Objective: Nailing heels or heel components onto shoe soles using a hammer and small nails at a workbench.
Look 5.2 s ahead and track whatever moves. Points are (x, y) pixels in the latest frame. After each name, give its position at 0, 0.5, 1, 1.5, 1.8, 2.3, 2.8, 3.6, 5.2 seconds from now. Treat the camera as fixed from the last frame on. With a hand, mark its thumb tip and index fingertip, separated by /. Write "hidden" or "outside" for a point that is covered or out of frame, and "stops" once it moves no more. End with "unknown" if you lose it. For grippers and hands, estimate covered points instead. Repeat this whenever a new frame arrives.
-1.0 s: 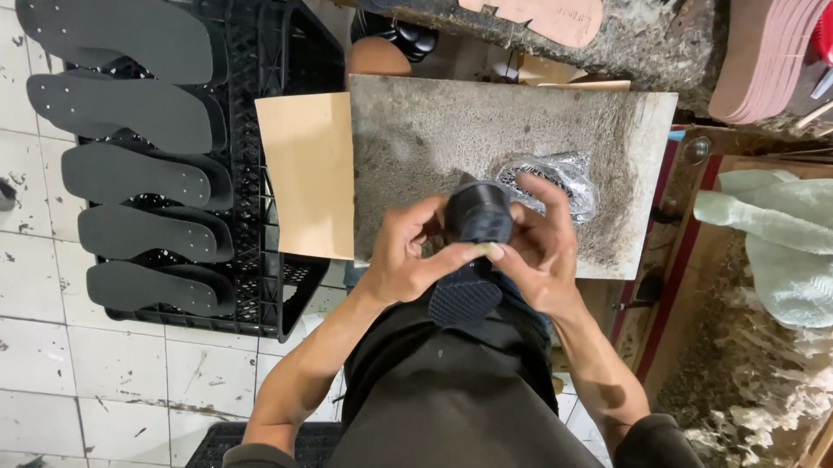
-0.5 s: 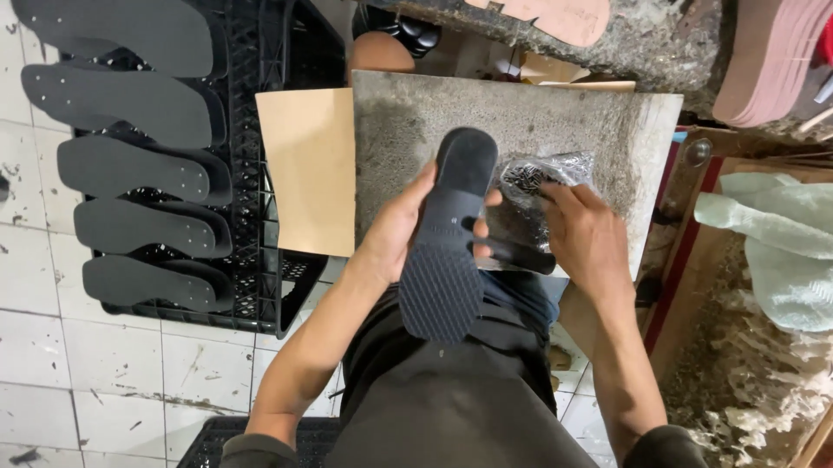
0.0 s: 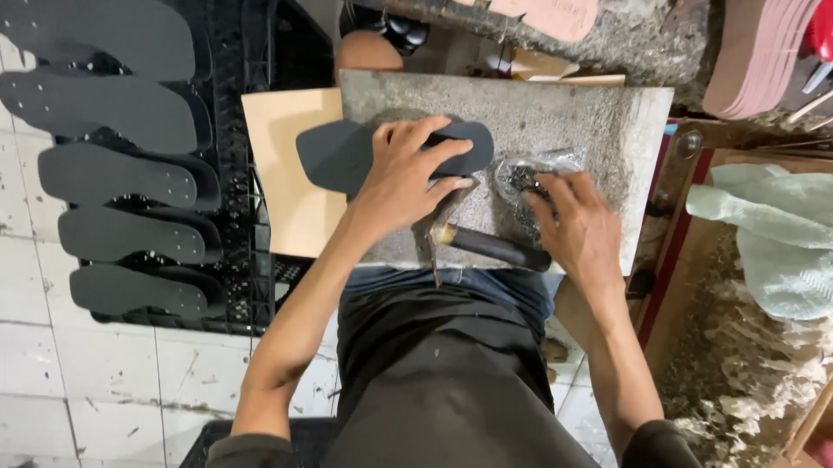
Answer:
black shoe sole with heel: (388, 156) (395, 159) (395, 159) (392, 151) (394, 141) (397, 141) (397, 141) (392, 136) (383, 137)
cobbler's hammer with black handle: (479, 243) (479, 243) (479, 243) (479, 243) (479, 243) (479, 243) (482, 235) (552, 200) (557, 185)
clear plastic bag of nails: (536, 185) (554, 189) (591, 159) (575, 154) stops
left hand: (463, 181)/(468, 150) (522, 169)/(525, 164) (550, 145)/(555, 142) (457, 177)/(459, 122) (462, 175)/(463, 121) (521, 200)/(526, 174) (479, 179)/(483, 175) (482, 133)/(481, 136) (479, 153)/(472, 129)
right hand: (534, 197)/(539, 181) (586, 185)/(583, 181) (608, 165)/(610, 153) (560, 162)/(564, 160) (578, 159)/(579, 152) (579, 178)/(582, 159) (490, 216)/(493, 192) (531, 228)/(536, 225) (533, 209)/(526, 235)

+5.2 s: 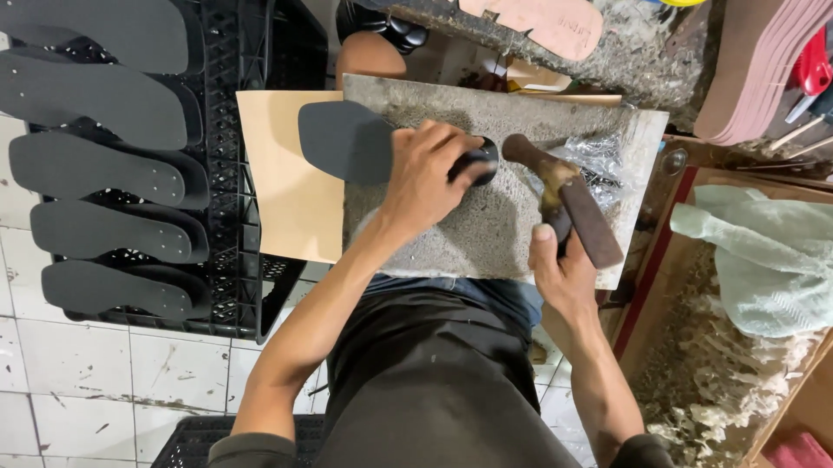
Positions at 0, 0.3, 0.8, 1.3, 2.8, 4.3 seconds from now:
black shoe sole with heel: (391, 148) (406, 155) (399, 158) (399, 163) (409, 154) (409, 153)
cobbler's hammer with black handle: (562, 208) (573, 227) (606, 269) (529, 210) (507, 269) (564, 260)
left hand: (484, 168)/(479, 144) (472, 199)/(471, 144) (469, 198)/(466, 147) (460, 199)/(462, 152) (493, 203)/(502, 182) (498, 184)/(493, 184)
right hand: (536, 228)/(526, 252) (553, 246)/(540, 265) (539, 258)/(538, 232) (511, 236)/(515, 209) (567, 187)/(572, 188) (538, 271)/(552, 270)

